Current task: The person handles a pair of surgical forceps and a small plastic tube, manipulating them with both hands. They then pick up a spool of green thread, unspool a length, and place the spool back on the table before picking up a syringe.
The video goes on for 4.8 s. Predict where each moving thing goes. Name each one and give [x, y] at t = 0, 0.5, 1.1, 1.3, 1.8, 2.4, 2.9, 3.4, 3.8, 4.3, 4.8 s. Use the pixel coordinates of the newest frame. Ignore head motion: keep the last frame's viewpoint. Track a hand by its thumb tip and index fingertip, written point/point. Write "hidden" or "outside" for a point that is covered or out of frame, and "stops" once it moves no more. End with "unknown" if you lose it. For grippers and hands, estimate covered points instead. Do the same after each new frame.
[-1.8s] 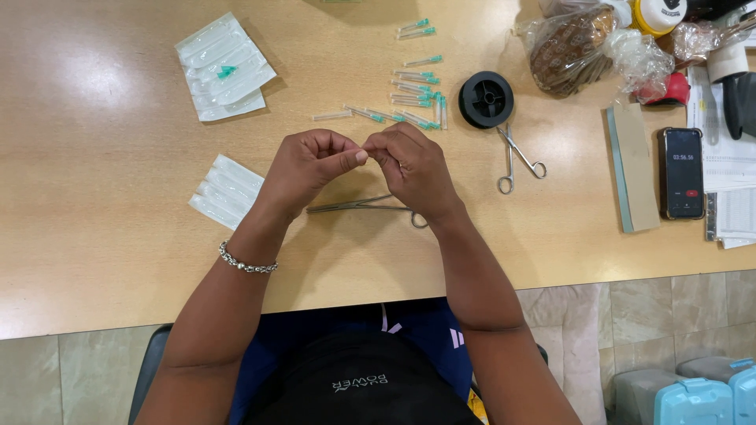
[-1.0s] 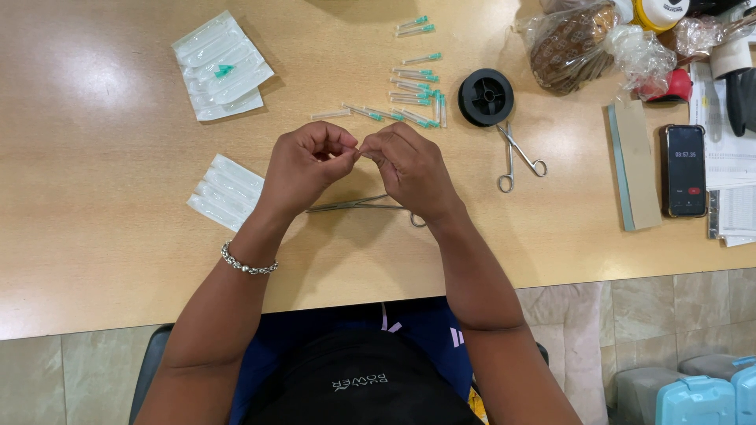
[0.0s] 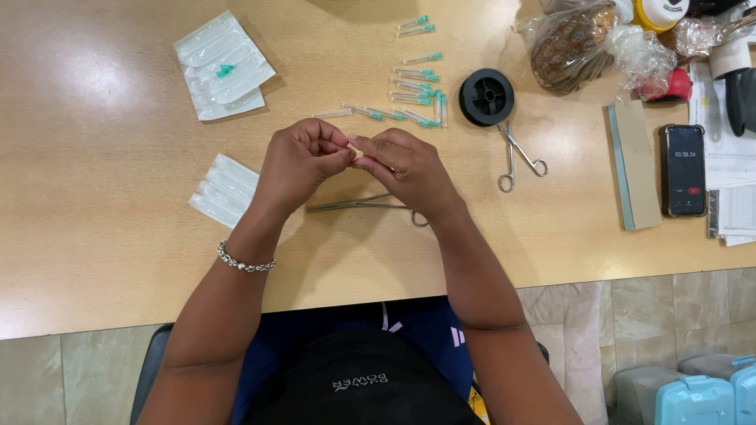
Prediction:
clear plastic tube: [333, 114] [333, 114] [333, 114] [343, 115] [357, 126] [364, 138] [367, 138] [367, 138] [366, 134] [346, 139] [339, 141]
left hand: [353, 157]/[348, 146] [351, 166]/[341, 147] [356, 155]/[348, 139] [334, 117]/[333, 102] [350, 128]/[354, 126] [357, 136]/[360, 145] [356, 135]/[362, 142] [356, 134]/[361, 143] [352, 132]/[363, 131] [373, 145]/[375, 142] [370, 149]/[369, 147]
right hand: [359, 156]/[350, 135] [355, 163]/[348, 154] [366, 158]/[362, 157] [390, 136]/[388, 139] [391, 136]/[393, 140] [385, 138]/[389, 141] [383, 137]/[385, 140] [383, 135]/[378, 131] [385, 134]/[382, 131] [378, 141]/[374, 138] [375, 144]/[371, 139]

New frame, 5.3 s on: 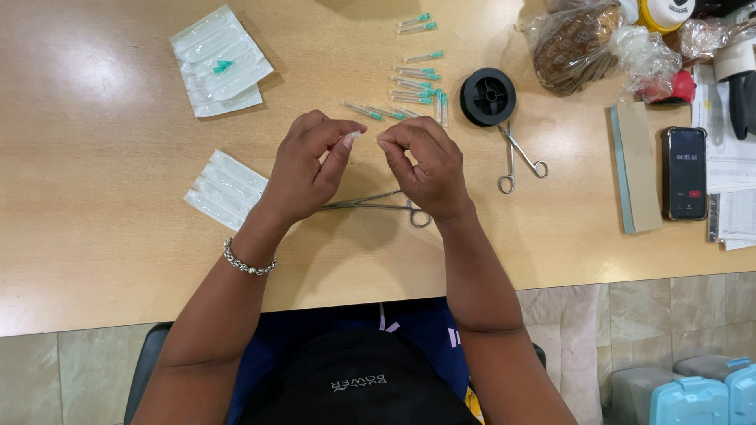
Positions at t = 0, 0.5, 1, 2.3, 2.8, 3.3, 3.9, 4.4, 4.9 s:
clear plastic tube: [351, 138] [357, 143] [357, 144] [356, 148] [351, 148] [345, 148] [341, 149] stops
left hand: [348, 138]/[361, 129] [354, 144]/[370, 138] [355, 145]/[367, 140] [359, 149]/[368, 145] [371, 155]/[369, 155] [360, 146]/[361, 152] [367, 159]/[363, 151] [369, 155]/[365, 142] [366, 158]/[361, 143]
right hand: [385, 136]/[383, 138] [380, 140]/[377, 141] [376, 142]/[373, 143] [368, 147]/[365, 145] [363, 162]/[364, 121] [367, 156]/[366, 133] [369, 160]/[368, 135] [372, 156]/[374, 138] [357, 165]/[354, 135]

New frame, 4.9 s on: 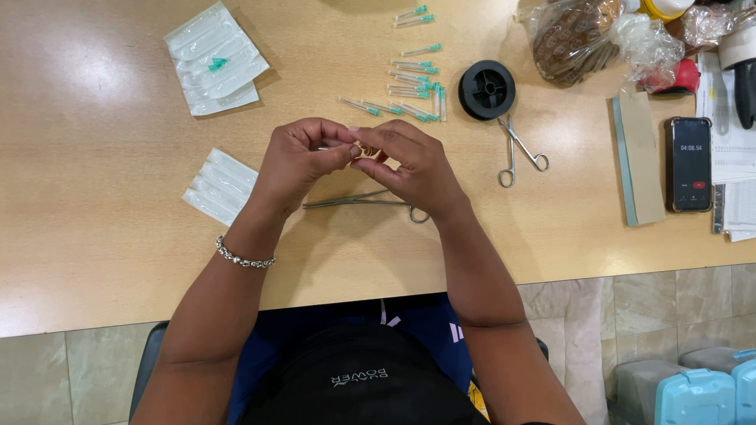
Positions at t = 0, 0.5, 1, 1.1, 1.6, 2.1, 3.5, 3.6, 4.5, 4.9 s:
clear plastic tube: [337, 146] [334, 148] [344, 148] [346, 148] [356, 149] [354, 144] [357, 134] [358, 133] [357, 138] [369, 59]
left hand: [363, 154]/[358, 138] [360, 153]/[353, 130] [358, 157]/[350, 134] [360, 156]/[354, 133] [355, 149]/[355, 122] [356, 149]/[355, 121] [356, 146]/[352, 124] [356, 146]/[351, 125] [359, 149]/[352, 125] [303, 100]/[285, 79]
right hand: [353, 161]/[350, 130] [358, 158]/[352, 138] [363, 155]/[359, 144] [362, 154]/[357, 145] [359, 148]/[357, 137] [362, 142]/[364, 136] [364, 133]/[365, 128] [368, 131]/[373, 128] [357, 141]/[356, 133] [384, 60]/[387, 52]

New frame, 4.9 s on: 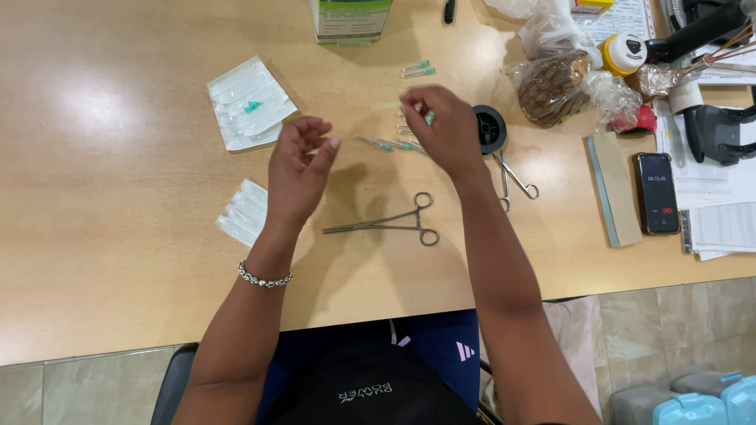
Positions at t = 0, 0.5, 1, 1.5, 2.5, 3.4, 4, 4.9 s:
black spool of green thread: [487, 129] [487, 129] [487, 129] [487, 129] [487, 129] [471, 159] [448, 183] [433, 169]
clear plastic tube: [387, 106] [353, 72] stops
needle with green hub: [379, 144] [379, 144] [377, 157] [375, 171] [389, 164] [390, 170] stops
capped needle with green hub: [395, 144] [391, 135] [387, 126] [349, 108] stops
left hand: [336, 139]/[320, 122] [333, 138]/[325, 123] [369, 177]/[366, 146] [373, 171]/[375, 167] [344, 162]/[346, 146] [424, 204]/[423, 159] [385, 199]/[386, 184] [382, 177]/[375, 179]
right hand: [404, 107]/[406, 101] [375, 126]/[376, 121] [372, 160]/[373, 152] [384, 170]/[382, 168] [406, 161]/[409, 153] [455, 197]/[492, 124] [471, 205]/[473, 138] [445, 173]/[448, 155]

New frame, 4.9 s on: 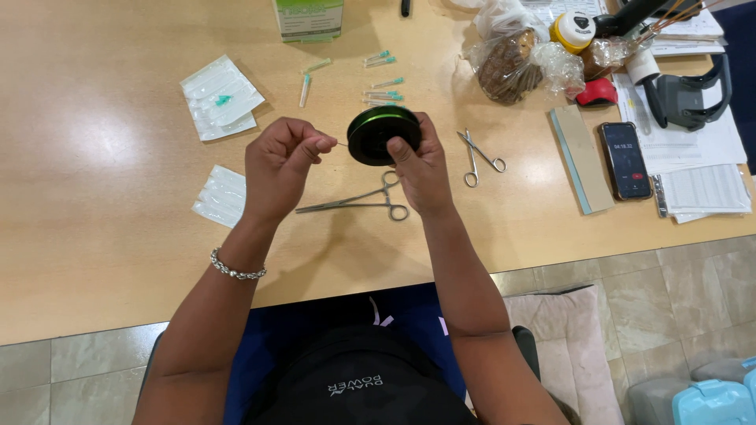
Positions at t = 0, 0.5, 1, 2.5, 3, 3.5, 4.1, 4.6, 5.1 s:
black spool of green thread: [383, 135] [406, 130] [397, 127] [476, 104] [509, 96] [457, 104] [464, 82] [436, 88] [436, 88]
left hand: [327, 137]/[321, 140] [197, 81]/[205, 84] [201, 80]/[187, 61] [28, 54]/[27, 55] unknown
right hand: [393, 137]/[397, 121] [418, 136]/[422, 121] [409, 127]/[412, 120] [481, 119]/[481, 108] [495, 109]/[506, 111] [447, 114]/[468, 114] [457, 95]/[474, 93] [455, 104]/[476, 96] [482, 174]/[489, 164]

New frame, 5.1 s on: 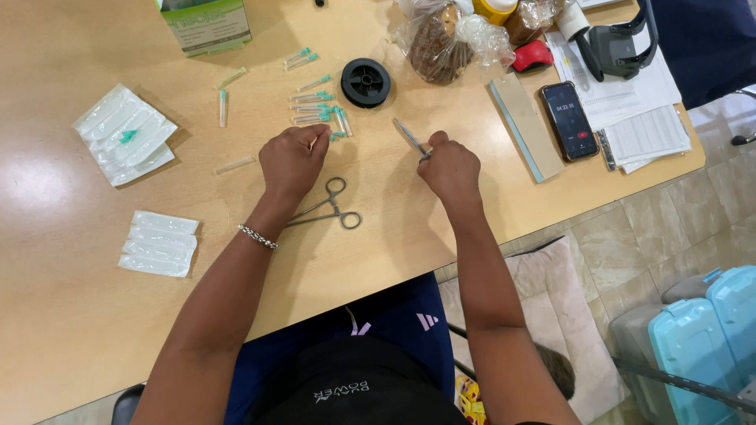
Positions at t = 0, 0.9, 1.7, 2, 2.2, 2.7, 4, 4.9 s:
small steel scissors: [416, 144] [378, 133] [404, 150] stops
needle with green hub: [335, 136] [335, 136] [335, 136] [335, 136] [335, 136] [280, 144] [197, 138] [204, 142]
left hand: [328, 132]/[327, 130] [306, 106]/[307, 100] [274, 129]/[288, 118] [261, 134]/[268, 130] [268, 140]/[268, 134] [275, 149]/[277, 146] [198, 141]/[195, 126] [205, 138]/[201, 139]
right hand: [428, 163]/[433, 152] [373, 162]/[381, 154] [275, 139]/[283, 119] [297, 146]/[294, 143] [323, 124]/[319, 124] [433, 73]/[434, 76] [249, 162]/[251, 156] [267, 164]/[267, 162]

